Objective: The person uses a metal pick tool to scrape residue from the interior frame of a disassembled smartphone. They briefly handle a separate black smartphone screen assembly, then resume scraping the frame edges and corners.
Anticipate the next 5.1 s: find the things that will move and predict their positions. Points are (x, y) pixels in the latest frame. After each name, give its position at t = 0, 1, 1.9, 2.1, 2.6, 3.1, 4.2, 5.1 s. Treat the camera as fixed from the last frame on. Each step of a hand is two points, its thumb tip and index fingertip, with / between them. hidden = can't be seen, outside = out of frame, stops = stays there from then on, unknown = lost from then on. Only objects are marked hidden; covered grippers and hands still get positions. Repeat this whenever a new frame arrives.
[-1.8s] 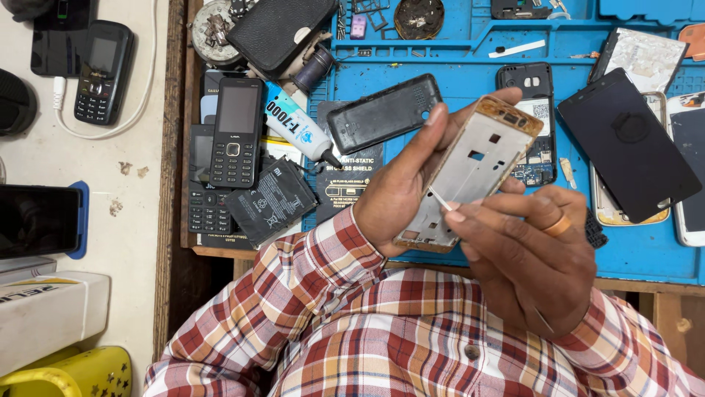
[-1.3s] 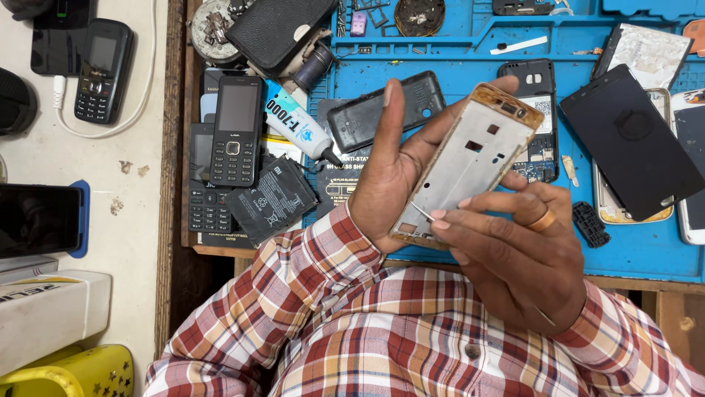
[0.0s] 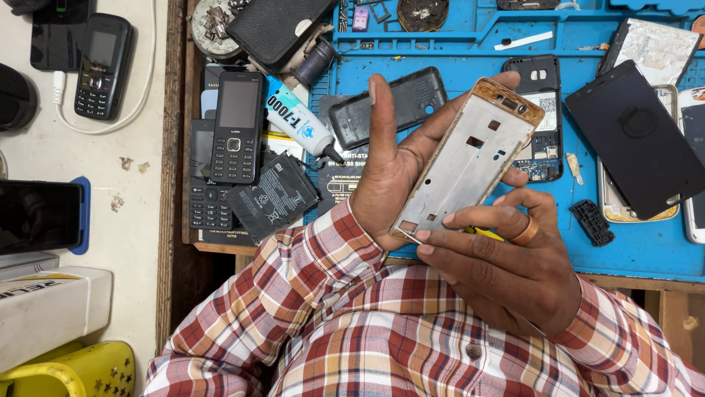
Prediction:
silver and gold smartphone frame: (469, 164) (483, 188) (466, 198) (471, 164) (479, 169) (472, 154) (451, 137) (457, 161)
thin metal pick tool: (474, 283) (604, 211) (575, 222) (613, 190) (607, 195) (620, 171) (488, 255) (488, 253)
left hand: (360, 86)/(494, 98) (431, 119)/(532, 125) (452, 141)/(506, 124) (452, 103)/(512, 78) (464, 111)/(525, 87) (454, 98)/(508, 67) (422, 73)/(476, 39) (438, 82)/(506, 89)
right hand: (440, 273)/(427, 252) (566, 173)/(563, 156) (549, 196)/(545, 167) (581, 161)/(577, 132) (575, 165)/(577, 139) (590, 141)/(584, 115) (454, 244)/(428, 227) (458, 238)/(440, 225)

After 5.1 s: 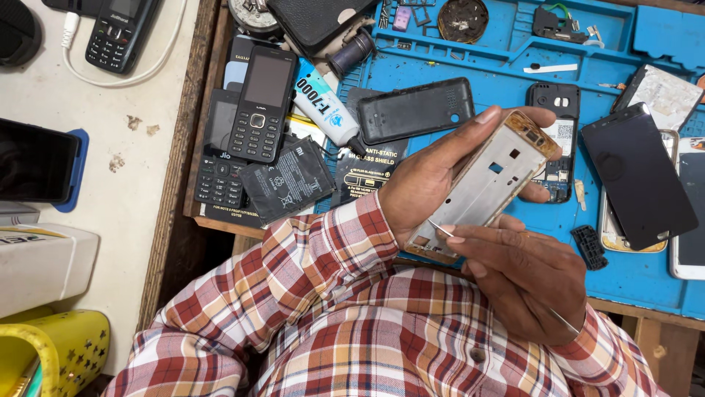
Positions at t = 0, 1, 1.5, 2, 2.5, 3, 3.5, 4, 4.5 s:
silver and gold smartphone frame: (485, 185) (491, 204) (496, 207) (493, 208) (491, 190) (481, 160) (477, 159) (490, 187) (485, 182)
thin metal pick tool: (503, 277) (600, 235) (591, 244) (606, 230) (628, 227) (557, 258) (538, 266) (498, 294) (484, 304)
left hand: (482, 108)/(542, 125) (507, 137)/(557, 154) (510, 140)/(560, 160) (512, 142)/(560, 157) (499, 121)/(545, 122) (469, 88)/(518, 79) (460, 81)/(513, 76) (492, 104)/(549, 117) (480, 99)/(538, 115)
right hand: (475, 259)/(461, 244) (573, 207)/(558, 182) (563, 209)/(562, 189) (583, 200)/(574, 177) (595, 182)/(584, 170) (519, 231)/(498, 228) (495, 250)/(470, 248) (459, 284)/(443, 262) (453, 292)/(436, 270)

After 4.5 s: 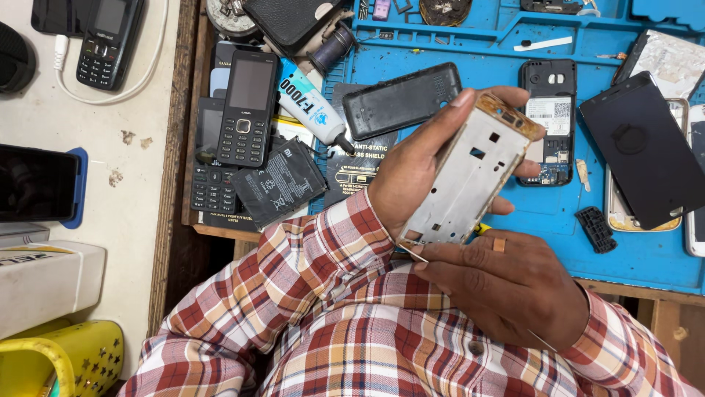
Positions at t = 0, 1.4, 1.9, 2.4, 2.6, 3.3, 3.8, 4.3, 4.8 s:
silver and gold smartphone frame: (470, 174) (484, 187) (483, 189) (486, 202) (484, 201) (487, 199) (484, 202) (482, 195) (480, 195)
thin metal pick tool: (477, 298) (489, 290) (507, 279) (586, 240) (585, 239) (575, 239) (580, 242) (547, 261) (556, 247)
left hand: (457, 90)/(521, 102) (477, 106)/(537, 125) (478, 109)/(540, 129) (500, 127)/(551, 148) (495, 122)/(549, 145) (499, 123)/(541, 149) (497, 126)/(545, 149) (491, 123)/(539, 147) (489, 122)/(539, 145)
right hand: (447, 287)/(427, 266) (455, 274)/(440, 253) (470, 254)/(457, 235) (541, 201)/(533, 184) (543, 202)/(536, 180) (530, 208)/(542, 181) (534, 208)/(543, 182) (506, 222)/(503, 206) (517, 212)/(517, 194)

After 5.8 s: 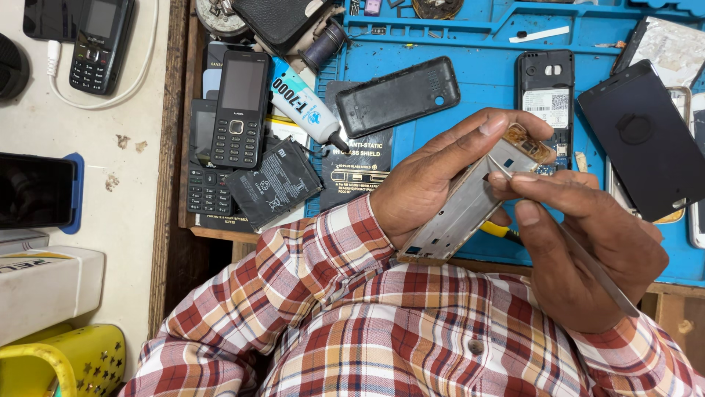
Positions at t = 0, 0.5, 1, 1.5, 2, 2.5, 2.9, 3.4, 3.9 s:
silver and gold smartphone frame: (475, 194) (475, 194) (470, 180) (460, 163) (463, 169) (470, 177) (470, 176) (470, 176) (476, 183)
thin metal pick tool: (563, 233) (566, 234) (521, 263) (491, 282) (498, 276) (513, 269) (502, 268) (503, 267) (527, 251)
left hand: (485, 118)/(536, 141) (485, 122)/(534, 142) (465, 103)/(519, 116) (433, 81)/(495, 84) (444, 86)/(507, 97) (450, 90)/(514, 108) (449, 90)/(514, 106) (451, 92)/(515, 107) (469, 109)/(526, 124)
right hand: (528, 195)/(523, 177) (528, 197)/(523, 177) (481, 226)/(470, 210) (440, 266)/(425, 245) (449, 255)/(436, 235) (468, 240)/(457, 224) (461, 247)/(452, 227) (463, 245)/(453, 228) (492, 219)/(483, 201)

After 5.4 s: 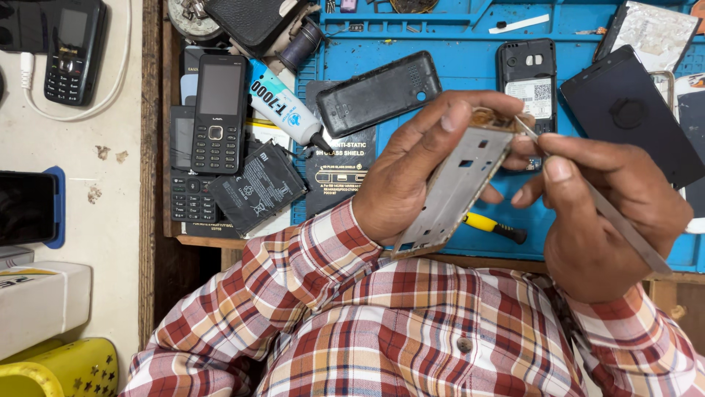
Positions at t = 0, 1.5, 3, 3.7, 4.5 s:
silver and gold smartphone frame: (455, 183) (442, 159) (432, 159) stops
thin metal pick tool: (593, 194) (549, 224) (492, 277) (545, 254) (494, 271)
left hand: (447, 111)/(508, 116) (400, 78)/(459, 71) (392, 74)/(453, 67) (395, 69)/(462, 71) (398, 72)/(463, 76)
right hand: (562, 156)/(560, 140) (504, 187)/(499, 174) (440, 268)/(429, 250) (487, 271)/(486, 252) (446, 273)/(443, 262)

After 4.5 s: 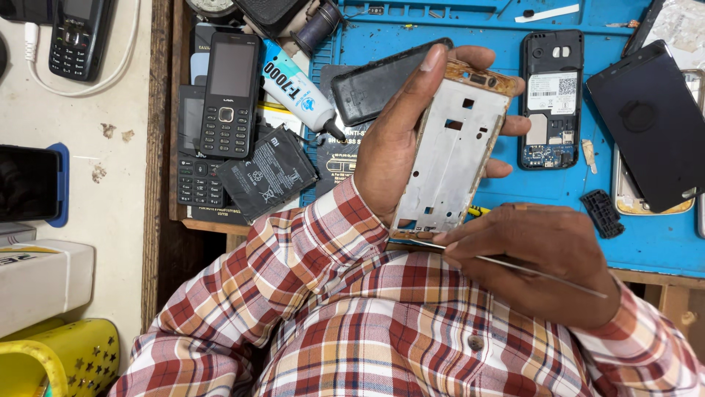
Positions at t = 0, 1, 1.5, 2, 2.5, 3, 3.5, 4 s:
silver and gold smartphone frame: (454, 153) (474, 171) (473, 171) (474, 171) (477, 190) (483, 195) (479, 186) (475, 164)
thin metal pick tool: (509, 265) (497, 271) (499, 269) (513, 254) (582, 221) (622, 207) (636, 195) (593, 211)
left hand: (424, 55)/(489, 64) (459, 76)/(525, 101) (457, 77)/(521, 101) (459, 81)/(523, 104) (491, 113)/(538, 140) (498, 124)/(546, 146) (487, 119)/(525, 120) (467, 108)/(502, 105)
right hand: (459, 265)/(457, 253) (447, 267)/(452, 260) (450, 265)/(454, 253) (460, 243)/(469, 230) (528, 197)/(546, 183) (573, 174)/(605, 158) (584, 154)/(606, 147) (535, 167)/(548, 162)

